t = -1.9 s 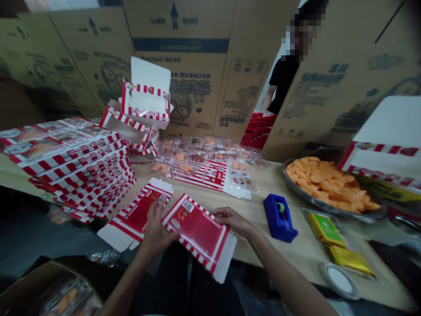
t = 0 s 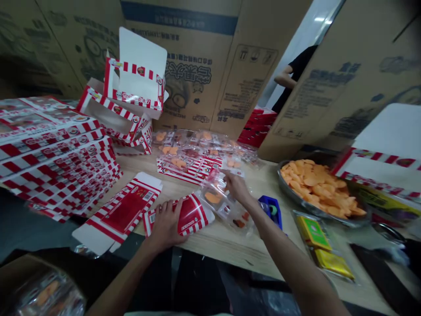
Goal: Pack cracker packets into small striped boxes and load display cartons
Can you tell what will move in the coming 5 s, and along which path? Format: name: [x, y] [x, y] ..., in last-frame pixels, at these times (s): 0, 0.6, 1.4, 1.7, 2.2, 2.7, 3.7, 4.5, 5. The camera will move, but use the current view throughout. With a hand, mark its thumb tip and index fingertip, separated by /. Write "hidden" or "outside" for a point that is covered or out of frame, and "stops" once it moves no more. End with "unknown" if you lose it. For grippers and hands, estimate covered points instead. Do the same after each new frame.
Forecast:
red and white striped small box: [179, 217] [179, 217] [179, 220] [176, 220] [181, 280] [181, 306] [185, 310] [184, 308] [188, 298]
clear plastic cracker packet: [227, 204] [235, 213] [222, 209] hidden hidden hidden hidden hidden hidden
left hand: [185, 234]/[181, 199] [184, 236]/[181, 200] [185, 246]/[184, 204] [185, 237]/[180, 201] [175, 257]/[164, 225] [169, 252]/[163, 254] [182, 250]/[187, 250] [183, 256]/[180, 246] [186, 256]/[182, 245]
right hand: [228, 178]/[220, 170] [229, 189]/[217, 182] [231, 199]/[226, 205] [206, 217]/[210, 211] [202, 242]/[204, 225] [199, 250]/[203, 249] [199, 251]/[200, 250] [274, 232]/[273, 232] [282, 226]/[281, 230]

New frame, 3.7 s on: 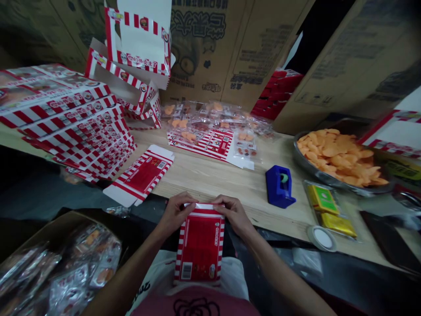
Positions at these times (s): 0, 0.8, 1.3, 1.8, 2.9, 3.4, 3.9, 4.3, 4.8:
red and white striped small box: [201, 244] [199, 244] [201, 238] [206, 244] [212, 227] [119, 147] [19, 64] [14, 65] [14, 65]
left hand: [196, 204]/[200, 205] [197, 209]/[194, 203] [199, 209]/[195, 203] [206, 210]/[202, 205] [193, 210]/[201, 205] [72, 207]/[72, 133] [23, 69]/[5, 59] [140, 168]/[133, 148] [159, 188]/[137, 163]
right hand: [211, 206]/[212, 206] [283, 194]/[282, 194] [291, 190]/[290, 194] [286, 205]/[284, 212] [214, 214]/[219, 212] [221, 154]/[215, 139] [182, 161]/[182, 161] [153, 154]/[155, 154] [149, 155]/[151, 153]

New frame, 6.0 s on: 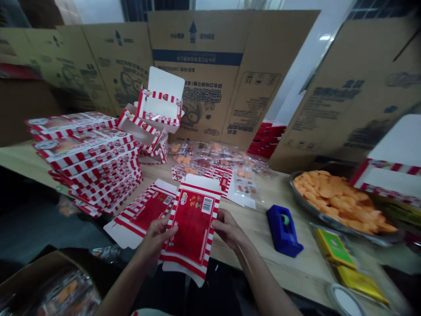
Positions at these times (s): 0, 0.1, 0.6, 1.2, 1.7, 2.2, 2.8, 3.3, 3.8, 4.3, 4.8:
red and white striped small box: [191, 226] [196, 233] [190, 271] [197, 293] [197, 304] [198, 305] [199, 307] [197, 292] [190, 277] [180, 280] [180, 293]
left hand: [180, 229]/[182, 226] [185, 234]/[186, 231] [180, 233]/[183, 228] [182, 245]/[186, 236] [187, 250]/[188, 244] [191, 250]/[192, 249] [190, 255]/[194, 252] [197, 249]/[193, 240] [193, 231]/[189, 223] [209, 237]/[208, 237] [207, 251]/[209, 251]
right hand: [210, 224]/[201, 212] [212, 223]/[207, 217] [207, 273]/[204, 266] [214, 248]/[211, 242] [214, 254]/[214, 252] [210, 253]/[213, 249] [216, 262]/[214, 263] [299, 238]/[298, 244] unknown

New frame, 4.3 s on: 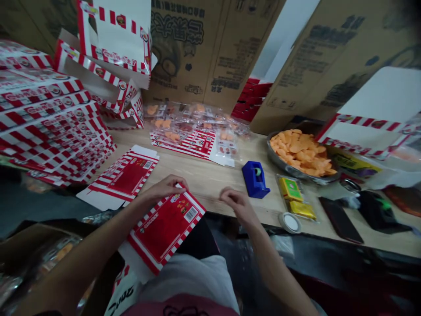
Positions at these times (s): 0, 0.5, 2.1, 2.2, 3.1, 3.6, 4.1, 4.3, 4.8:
red and white striped small box: [164, 228] [162, 236] hidden [180, 191] [176, 188] [174, 192] [183, 209] [183, 226] [187, 219]
clear plastic cracker packet: [171, 136] [171, 136] [170, 140] [169, 143] [212, 178] [202, 180] hidden hidden hidden
left hand: [188, 192]/[187, 192] [185, 202]/[188, 202] unknown

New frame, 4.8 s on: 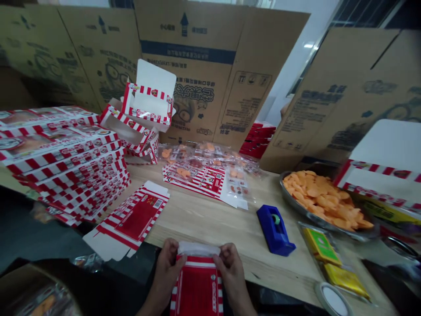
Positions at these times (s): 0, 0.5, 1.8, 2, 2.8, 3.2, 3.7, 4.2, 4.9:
red and white striped small box: [197, 283] [200, 285] [202, 300] outside outside outside [204, 315] [208, 309] [204, 304]
left hand: [186, 254]/[182, 252] [187, 256]/[188, 255] [197, 257]/[194, 258] [203, 255]/[199, 260] [197, 261]/[202, 260] [196, 263]/[199, 257] [204, 268]/[199, 261] [206, 266]/[200, 259] [202, 262]/[197, 254]
right hand: [215, 253]/[218, 252] [213, 261]/[215, 259] [214, 261]/[218, 263] [215, 261]/[221, 262] [220, 269]/[217, 267] [219, 271]/[220, 263] [219, 270]/[221, 267] [293, 230]/[270, 218] [293, 234]/[292, 241]

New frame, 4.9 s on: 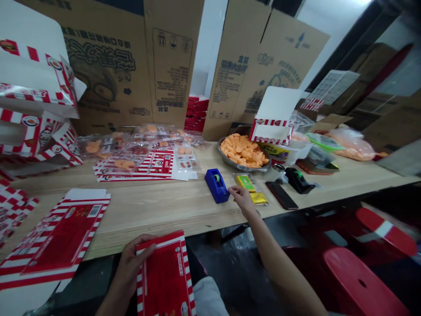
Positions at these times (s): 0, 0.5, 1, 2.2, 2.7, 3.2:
red and white striped small box: [164, 277] [165, 277] [171, 287] [163, 257] hidden hidden
left hand: [157, 244]/[154, 240] [156, 243]/[153, 239] [165, 245]/[159, 241] [121, 275]/[143, 235] unknown

